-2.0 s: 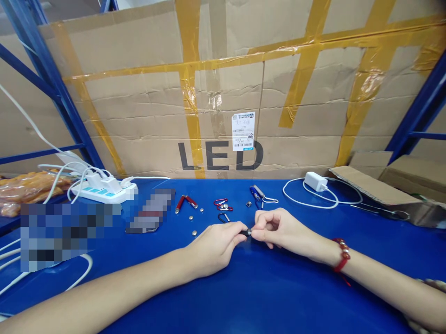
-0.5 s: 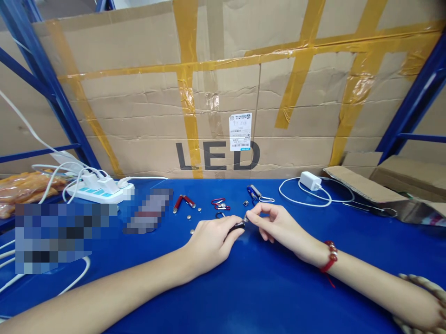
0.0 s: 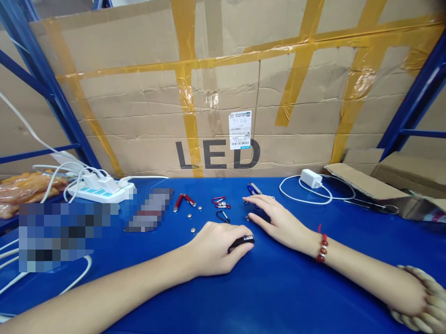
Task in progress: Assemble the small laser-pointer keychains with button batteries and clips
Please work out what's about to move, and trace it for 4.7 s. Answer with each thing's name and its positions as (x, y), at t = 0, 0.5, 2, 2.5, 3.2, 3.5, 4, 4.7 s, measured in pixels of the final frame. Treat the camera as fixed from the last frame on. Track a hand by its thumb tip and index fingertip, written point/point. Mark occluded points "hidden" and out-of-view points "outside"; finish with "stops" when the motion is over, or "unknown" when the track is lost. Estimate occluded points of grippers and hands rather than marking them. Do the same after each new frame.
black laser pointer body: (242, 241) (242, 240) (237, 233) (236, 231) (241, 223) (241, 225) (243, 234) (241, 229)
small silver end cap: (246, 202) (246, 208) (246, 211) (246, 220) (248, 220) (247, 222) (251, 232) (248, 228)
left hand: (250, 244)/(252, 242) (250, 243)/(252, 241) (244, 234)/(244, 234) (244, 233)/(241, 235) (241, 226)/(247, 227) (241, 227)/(247, 226) (245, 238)/(252, 238) (243, 231)/(255, 227)
right hand: (251, 214)/(242, 200) (252, 213)/(244, 211) (248, 209)/(245, 210) (244, 215)/(243, 218) (246, 220)/(247, 222) (246, 222)/(248, 224) (249, 234)/(252, 237) (244, 233)/(257, 242)

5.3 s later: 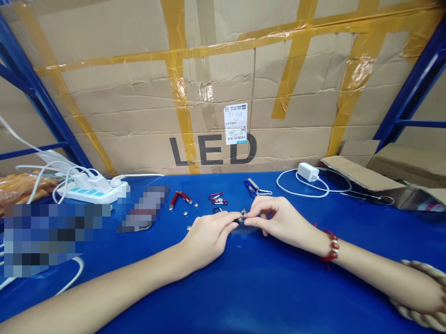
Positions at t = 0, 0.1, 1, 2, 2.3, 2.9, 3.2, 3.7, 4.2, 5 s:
left hand: (234, 222)/(244, 217) (235, 223)/(245, 220) (237, 229)/(245, 228) (237, 229)/(245, 227) (237, 228)/(245, 226) (238, 225)/(241, 222) (240, 227)/(252, 219) (236, 224)/(243, 218) (233, 223)/(243, 218) (236, 226)/(243, 224)
right hand: (242, 221)/(247, 224) (241, 224)/(248, 226) (240, 233)/(250, 231) (240, 230)/(252, 231) (240, 227)/(255, 232) (240, 219)/(254, 227) (241, 223)/(256, 229) (239, 222)/(244, 219) (242, 222)/(242, 228) (245, 222)/(243, 230)

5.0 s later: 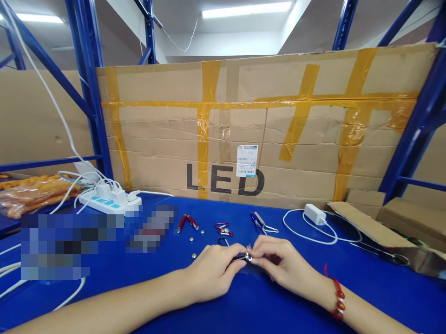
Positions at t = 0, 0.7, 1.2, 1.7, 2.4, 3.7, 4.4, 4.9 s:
right hand: (252, 257)/(250, 266) (246, 268)/(262, 270) (246, 264)/(259, 267) (244, 261)/(255, 264) (245, 260)/(255, 262) (245, 254)/(249, 254) (247, 249)/(253, 258) (246, 250)/(254, 260)

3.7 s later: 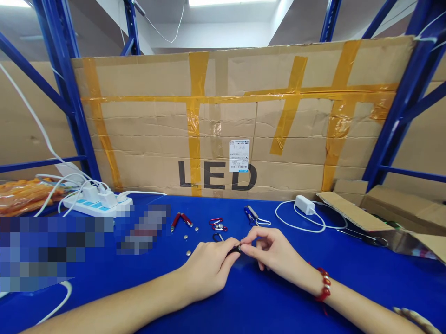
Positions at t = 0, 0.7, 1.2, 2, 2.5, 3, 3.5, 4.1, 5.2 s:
right hand: (238, 248)/(243, 248) (240, 243)/(246, 251) (239, 244)/(247, 253) (239, 245)/(250, 254) stops

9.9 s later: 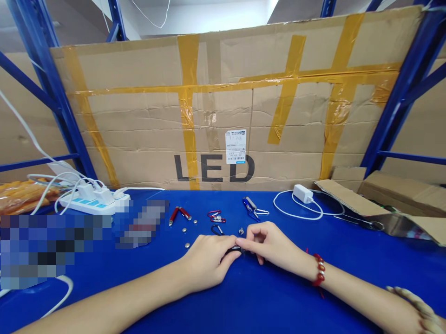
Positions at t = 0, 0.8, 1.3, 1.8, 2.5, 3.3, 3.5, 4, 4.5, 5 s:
black laser pointer body: (234, 249) (234, 249) (234, 247) (234, 247) (231, 239) (231, 242) (232, 245) stops
small silver end cap: hidden hidden hidden hidden (238, 236) (240, 241) (240, 245) stops
left hand: (236, 250)/(240, 254) (237, 251)/(239, 255) (236, 249)/(241, 251) (237, 249)/(242, 251) (234, 241)/(239, 238) (235, 245)/(240, 245) (233, 249)/(239, 248) stops
right hand: (235, 243)/(252, 251) (235, 244)/(253, 252) (235, 242)/(251, 250) (235, 243)/(251, 249) (235, 244)/(241, 238) (241, 246)/(246, 249) (240, 247)/(247, 251) (239, 248)/(249, 250) stops

